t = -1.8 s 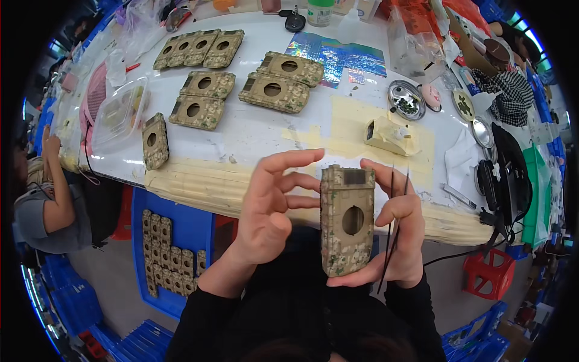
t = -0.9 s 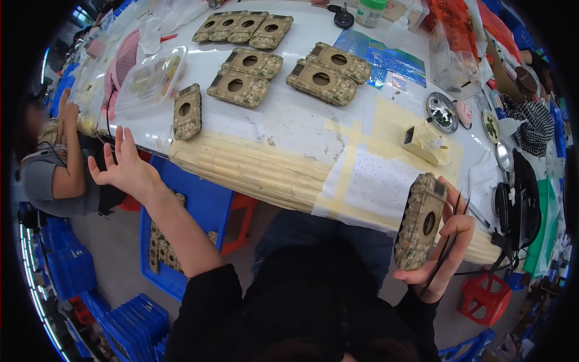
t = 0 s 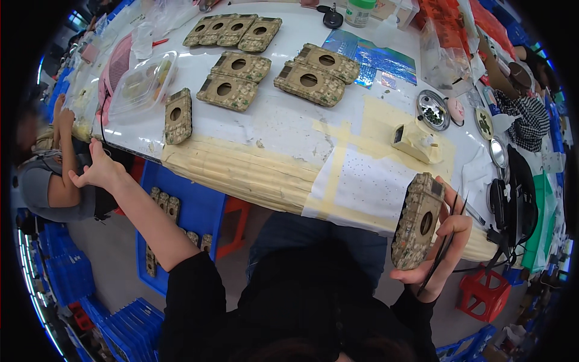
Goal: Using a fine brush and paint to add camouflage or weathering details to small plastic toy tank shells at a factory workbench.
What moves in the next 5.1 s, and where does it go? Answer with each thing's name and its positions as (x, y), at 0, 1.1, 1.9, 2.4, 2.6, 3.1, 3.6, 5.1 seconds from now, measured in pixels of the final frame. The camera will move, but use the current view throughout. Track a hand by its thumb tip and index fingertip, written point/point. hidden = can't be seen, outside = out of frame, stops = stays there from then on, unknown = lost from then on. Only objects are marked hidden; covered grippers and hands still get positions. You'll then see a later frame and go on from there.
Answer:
camouflage toy tank shell: (418, 222) (420, 219) (393, 170) (357, 90) (347, 95) (340, 101) (339, 103) hidden
black tweezers: (445, 244) (448, 238) (434, 199) (458, 219) (424, 222) (423, 204) (425, 211) (395, 170)
left hand: (99, 138)/(75, 167) (91, 134)/(75, 168) (352, 109)/(387, 120) (305, 55)/(361, 68) (306, 66)/(352, 73) (307, 75)/(352, 83) (307, 77)/(352, 85) unknown
right hand: (382, 275)/(442, 227) (387, 268)/(443, 228) (361, 227)/(428, 181) (449, 243)/(450, 197) (421, 244)/(424, 185) (390, 202)/(397, 179) (391, 204)/(398, 181) (359, 173)/(365, 170)

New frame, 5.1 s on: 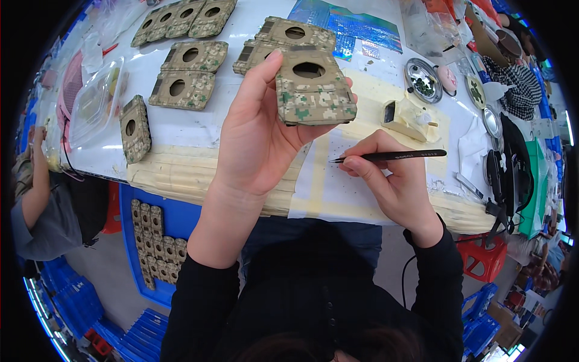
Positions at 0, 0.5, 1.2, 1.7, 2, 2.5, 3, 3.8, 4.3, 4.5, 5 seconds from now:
camouflage toy tank shell: hidden (312, 83) (330, 96) (347, 123) stops
black tweezers: (389, 156) (388, 155) (475, 158) (488, 151) (482, 142) (478, 144) (476, 149) (474, 145) (473, 146) stops
right hand: (348, 163)/(354, 158) (348, 162)/(353, 158) (440, 147)/(439, 142) (436, 153)/(429, 141) (430, 155)/(422, 138) (421, 152)/(418, 144) (415, 155)/(415, 147) (416, 157)/(414, 142) stops

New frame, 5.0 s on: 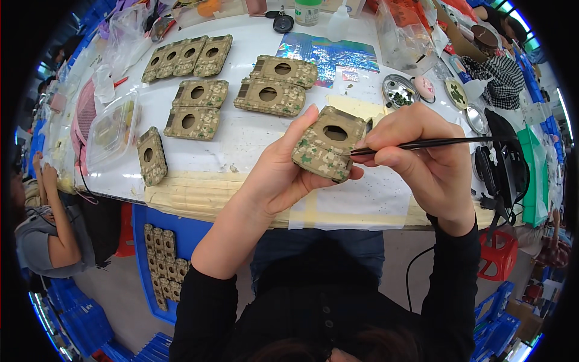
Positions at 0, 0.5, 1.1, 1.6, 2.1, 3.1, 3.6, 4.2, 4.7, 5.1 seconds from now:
camouflage toy tank shell: (330, 142) (330, 143) (330, 142) (329, 142) (329, 143) (329, 143) (332, 141) (227, 173) (226, 31) (243, 39)
black tweezers: (425, 143) (424, 144) (422, 145) (423, 144) (421, 144) (422, 144) (486, 173) (456, 203) (444, 202) (444, 202)
right hand: (377, 159)/(373, 146) (376, 162)/(374, 147) (373, 166)/(374, 148) (377, 163)/(374, 147) (376, 162)/(374, 147) (378, 161)/(374, 145) (484, 178)/(463, 154) (451, 186)/(447, 183) (439, 182)/(437, 183) (439, 183)/(437, 185)

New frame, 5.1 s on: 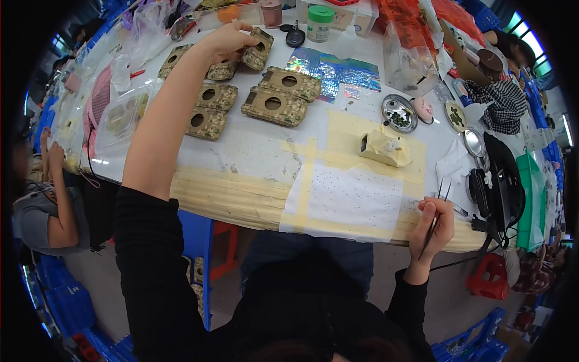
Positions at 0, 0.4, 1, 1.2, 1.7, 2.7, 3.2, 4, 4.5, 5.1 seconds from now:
camouflage toy tank shell: (274, 107) (274, 107) (274, 107) (274, 107) (276, 108) (299, 189) (349, 214) (341, 160) stops
black tweezers: (433, 220) (432, 220) (433, 220) (432, 220) (431, 219) (437, 231) (409, 238) (412, 177) (433, 181) (409, 199)
thin applicator stick: (397, 148) (397, 148) (397, 148) (397, 148) (397, 148) hidden hidden (397, 147) (414, 147) (374, 175)
left hand: (257, 40)/(253, 30) (251, 45)/(243, 33) (243, 55)/(248, 51) (242, 57)/(246, 51) (257, 123)/(264, 105) (288, 222)/(282, 157) (334, 245)/(327, 156) (307, 136)/(347, 139) (308, 137)/(349, 140) (318, 139)/(353, 142)

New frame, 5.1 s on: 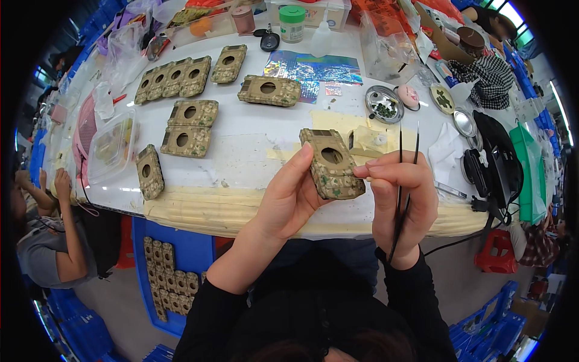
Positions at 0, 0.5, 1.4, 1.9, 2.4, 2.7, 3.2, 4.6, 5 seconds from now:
camouflage toy tank shell: (333, 163) (328, 161) (319, 158) (295, 149) (291, 146) (293, 149) hidden (310, 150) (311, 149)
black tweezers: (402, 195) (398, 197) (424, 165) (413, 204) (375, 184) (373, 181) (369, 176) (393, 166) (390, 165)
thin applicator stick: (362, 176) (357, 176) (402, 137) (386, 142) (386, 142) (386, 142) (386, 142) hidden hidden
right hand: (364, 178)/(376, 171) (358, 179)/(371, 171) (409, 137)/(417, 136) (405, 219)/(421, 162) (347, 190)/(348, 186) unknown

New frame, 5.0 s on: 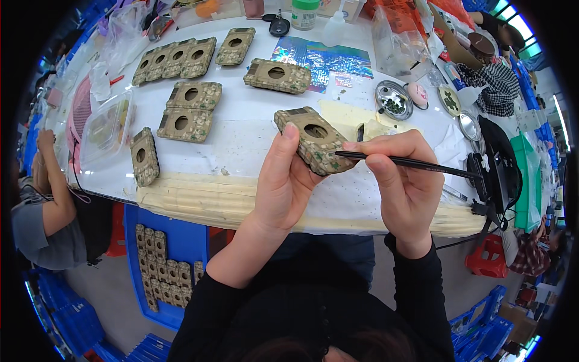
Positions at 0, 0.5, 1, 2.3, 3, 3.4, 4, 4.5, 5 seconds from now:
camouflage toy tank shell: (315, 140) (315, 139) (316, 139) (328, 147) (340, 157) (340, 156) (337, 156) (327, 150) (323, 153)
black tweezers: (407, 163) (405, 161) (403, 162) (424, 164) (411, 178) (409, 178) (446, 173) (423, 162) (430, 212)
thin applicator stick: hidden hidden hidden (399, 136) (368, 164) (366, 164) (413, 148) (396, 137) (396, 137)
right hand: (361, 160)/(362, 152) (360, 158)/(361, 150) (359, 159)/(362, 150) (407, 142)/(415, 136) (374, 165)/(380, 155) (372, 165)/(379, 156) (423, 146)/(421, 143) (409, 143)/(417, 127) (410, 210)/(411, 196)

